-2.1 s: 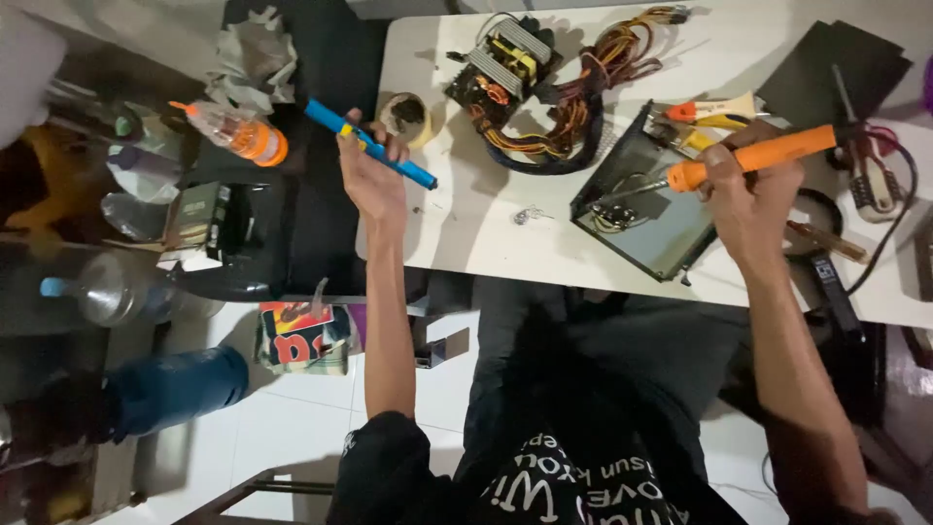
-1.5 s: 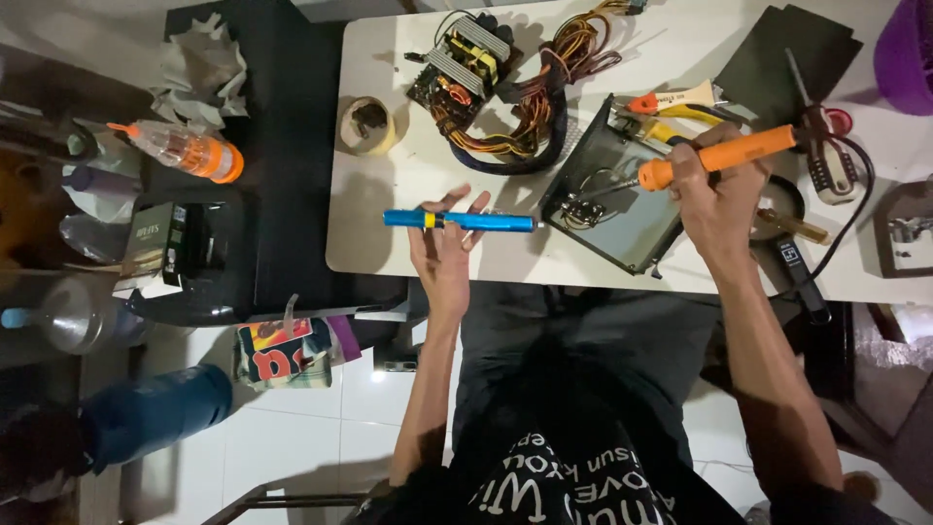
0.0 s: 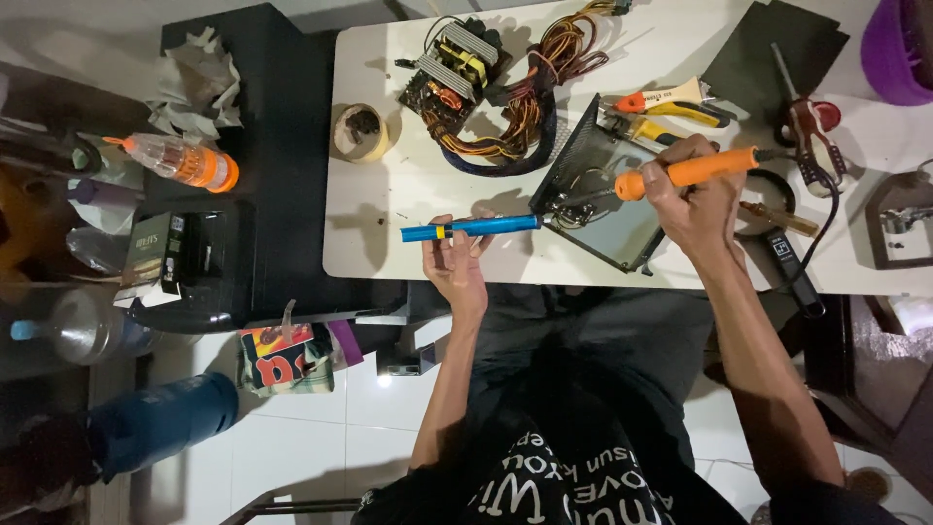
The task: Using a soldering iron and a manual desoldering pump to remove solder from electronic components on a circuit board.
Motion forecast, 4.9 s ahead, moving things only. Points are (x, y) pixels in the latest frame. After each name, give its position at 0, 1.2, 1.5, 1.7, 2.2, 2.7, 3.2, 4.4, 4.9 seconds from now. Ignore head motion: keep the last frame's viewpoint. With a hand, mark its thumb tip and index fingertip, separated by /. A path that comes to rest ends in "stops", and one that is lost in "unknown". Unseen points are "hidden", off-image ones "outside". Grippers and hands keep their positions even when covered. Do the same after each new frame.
blue desoldering pump: (472, 227) (477, 246) (486, 251) (487, 250) (485, 250) (486, 252) (494, 251) (336, 203) (333, 189)
orange soldering iron: (668, 176) (661, 224) (661, 223) (660, 223) (660, 225) (659, 226) (657, 226) (685, 195) (686, 194)
left hand: (459, 232)/(447, 218) (480, 250)/(459, 242) (498, 254)/(474, 250) (499, 256)/(475, 250) (495, 254)/(472, 247) (497, 252)/(476, 251) (503, 251)/(483, 254) (262, 206)/(335, 218) (265, 173)/(331, 196)
right hand: (646, 159)/(655, 167) (647, 204)/(657, 225) (642, 198)/(652, 217) (644, 201)/(652, 220) (644, 203)/(648, 214) (645, 205)/(652, 219) (636, 214)/(646, 217) (680, 179)/(693, 186) (683, 179)/(690, 187)

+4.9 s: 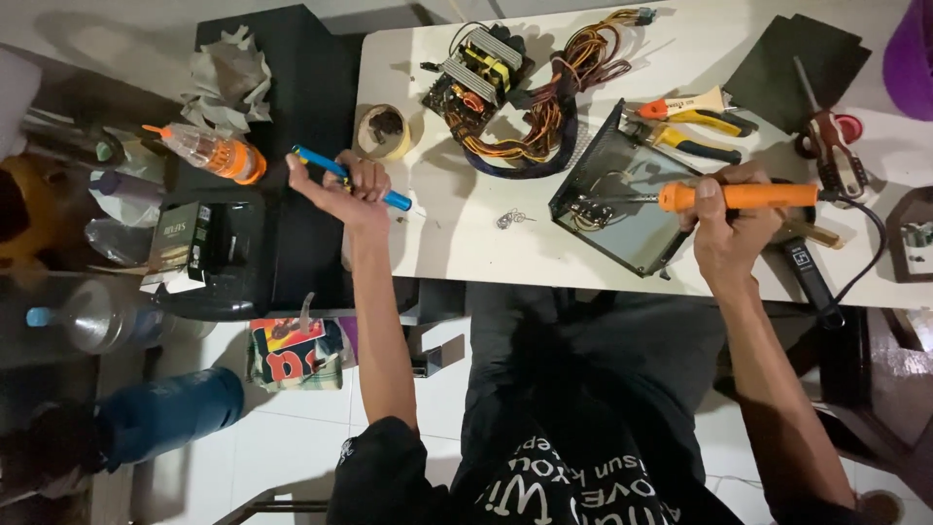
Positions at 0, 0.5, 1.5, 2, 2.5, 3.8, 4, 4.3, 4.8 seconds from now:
blue desoldering pump: (357, 181) (354, 159) (352, 159) (354, 164) (348, 156) (416, 199) (444, 205) (464, 211) (481, 221)
orange soldering iron: (707, 197) (710, 198) (598, 200) (445, 193) (447, 194) (669, 177) (712, 154) (709, 150) (696, 160)
left hand: (293, 163)/(354, 188) (318, 143)/(352, 129) (322, 143)/(331, 125) (323, 147)/(333, 130) (321, 142)/(328, 123) (402, 190)/(407, 163) (432, 200)/(439, 172) (451, 208)/(459, 184) (471, 225)/(462, 205)
right hand: (705, 181)/(711, 190) (705, 177)/(711, 192) (546, 211)/(547, 194) (408, 202)/(426, 194) (418, 204)/(422, 195) (651, 189)/(646, 139) (696, 150)/(705, 141) (704, 142)/(690, 172) (681, 143)/(684, 159)

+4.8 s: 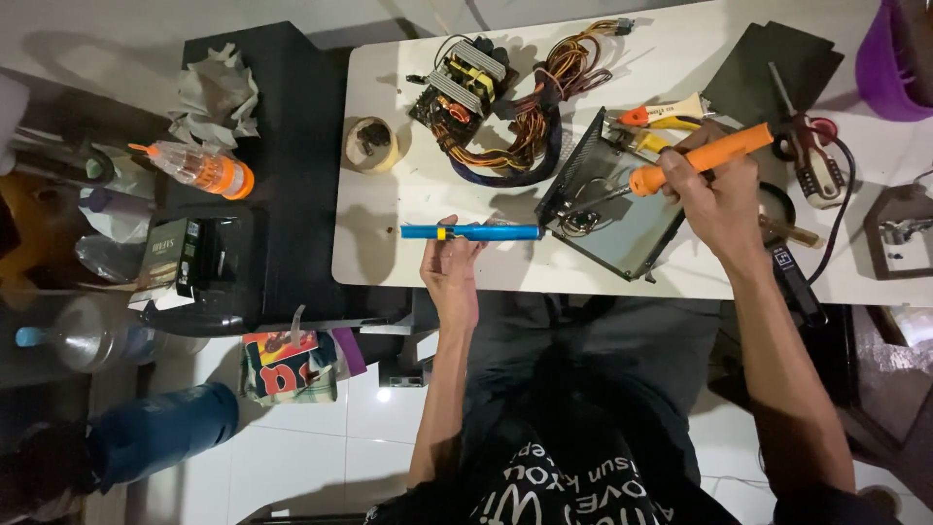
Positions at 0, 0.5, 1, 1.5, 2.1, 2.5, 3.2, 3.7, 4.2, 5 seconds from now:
blue desoldering pump: (472, 232) (485, 248) (494, 264) (492, 274) (502, 276) (503, 276) (505, 271) (502, 268) (501, 268) (379, 251)
orange soldering iron: (681, 168) (674, 171) (671, 175) (659, 239) (650, 272) (653, 273) (654, 270) (653, 268) (654, 266) (690, 235)
left hand: (462, 236)/(453, 216) (485, 259)/(468, 245) (502, 272)/(481, 263) (505, 282)/(483, 275) (516, 285)/(494, 280) (518, 285)/(495, 276) (520, 281)/(498, 272) (516, 276)/(495, 269) (511, 276)/(490, 271) (367, 258)/(356, 241)
right hand: (665, 152)/(670, 167) (659, 157)/(662, 164) (655, 162)/(657, 175) (639, 222)/(646, 238) (622, 260)/(630, 244) (628, 260)/(636, 252) (631, 255)/(640, 249) (631, 252)/(640, 244) (632, 251)/(643, 244) (683, 220)/(695, 219)

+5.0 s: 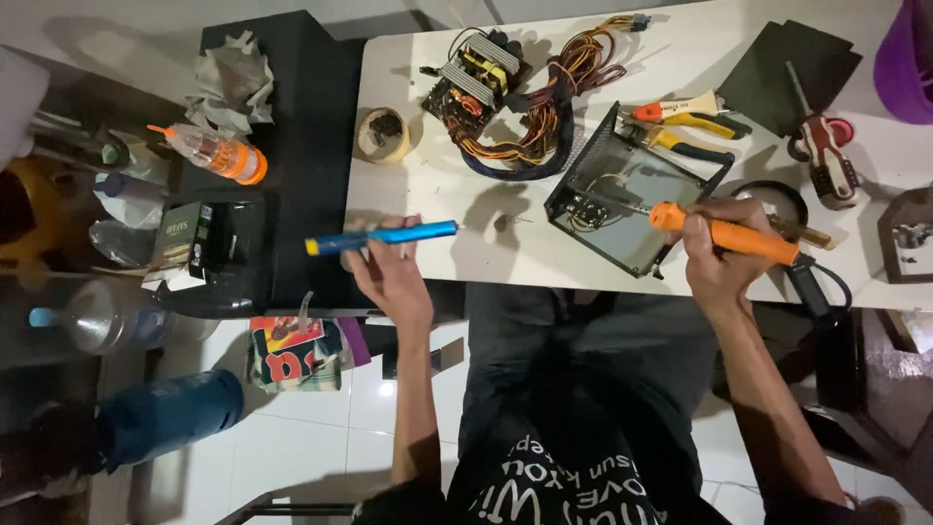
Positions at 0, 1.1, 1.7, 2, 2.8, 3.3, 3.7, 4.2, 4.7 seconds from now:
blue desoldering pump: (389, 236) (341, 169) (349, 152) (374, 150) (458, 200) (485, 241) (496, 247) stops
orange soldering iron: (703, 229) (710, 223) (709, 222) (707, 205) (694, 176) (688, 180) stops
left hand: (377, 243)/(366, 225) (291, 147)/(344, 176) (320, 133)/(346, 132) (361, 138)/(366, 130) (444, 204)/(437, 184) (477, 250)/(462, 234) (490, 256)/(476, 248) (494, 263)/(477, 253) (490, 265)/(480, 258)
right hand: (695, 213)/(708, 212) (701, 209)/(717, 210) (700, 208)/(712, 214) (698, 189)/(715, 195) (678, 160)/(686, 171) (672, 166)/(681, 178) stops

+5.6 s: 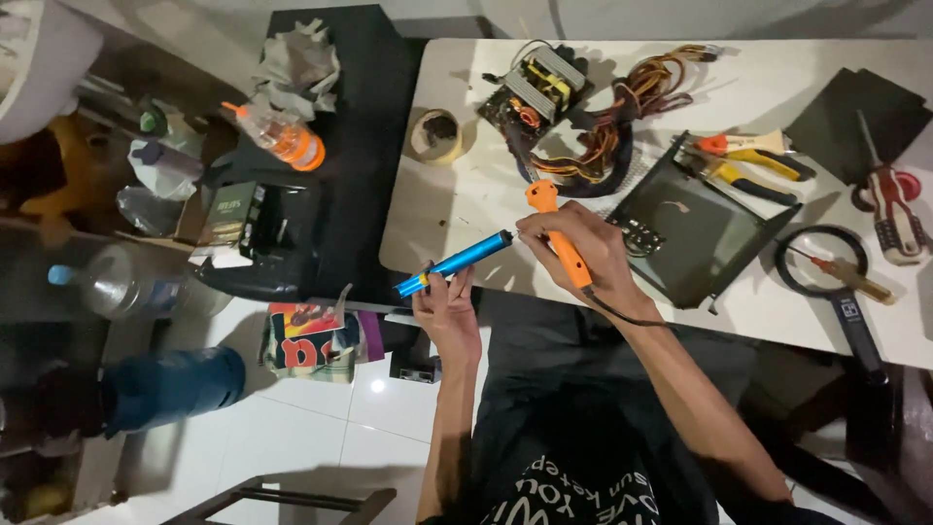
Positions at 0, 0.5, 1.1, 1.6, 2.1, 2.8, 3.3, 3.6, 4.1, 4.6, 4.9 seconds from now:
blue desoldering pump: (455, 262) (424, 260) (415, 261) (523, 264) (543, 267) stops
orange soldering iron: (555, 230) (522, 202) (517, 194) (763, 217) (775, 211) (754, 209) stops
left hand: (434, 278)/(428, 268) (406, 276)/(399, 269) (398, 274)/(391, 267) (516, 276)/(499, 261) (541, 282)/(525, 267) stops
right hand: (517, 221)/(533, 228) (490, 212)/(494, 200) (495, 200)/(493, 197) (743, 211)/(759, 195) (764, 203)/(768, 205) (739, 201)/(744, 206) (730, 198)/(738, 199) stops

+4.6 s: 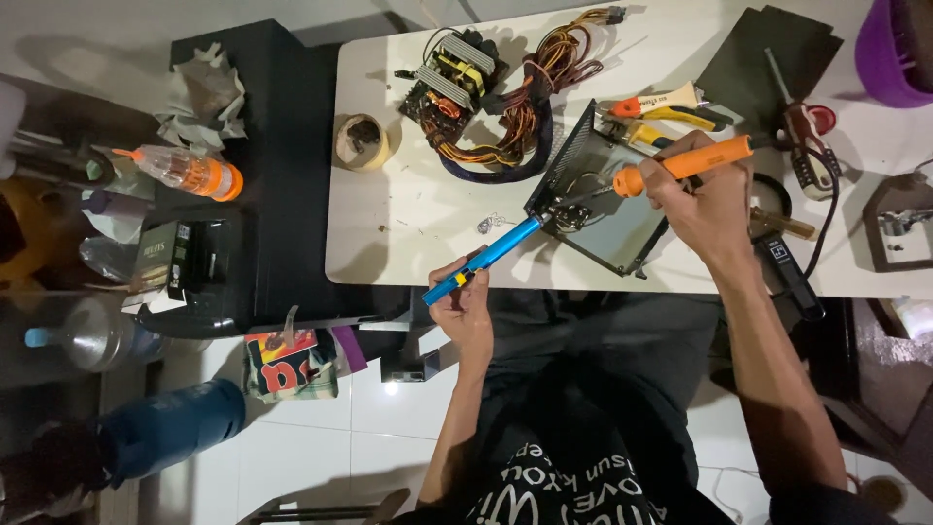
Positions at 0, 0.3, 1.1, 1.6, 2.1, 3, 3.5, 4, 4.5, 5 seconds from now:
blue desoldering pump: (483, 260) (481, 261) (478, 264) (482, 264) (486, 264) (490, 265) (489, 266) (407, 260) (320, 214) (319, 193)
orange soldering iron: (663, 169) (665, 170) (650, 234) (630, 273) (637, 271) (636, 273) (637, 270) (678, 242) stops
left hand: (482, 273)/(462, 262) (482, 274)/(465, 263) (481, 276)/(461, 267) (487, 276)/(466, 263) (492, 276)/(470, 263) (498, 277)/(477, 267) (495, 274)/(476, 267) (398, 271)/(386, 257) (270, 223)/(314, 201) (251, 174)/(322, 208)
right hand: (644, 164)/(652, 161) (647, 164)/(652, 161) (620, 239)/(623, 243) (618, 265)/(626, 250) (624, 292)/(631, 257) (611, 260)/(619, 248) (617, 257)/(622, 247) (668, 234)/(680, 222) (670, 226)/(684, 222) (666, 226)/(680, 222)

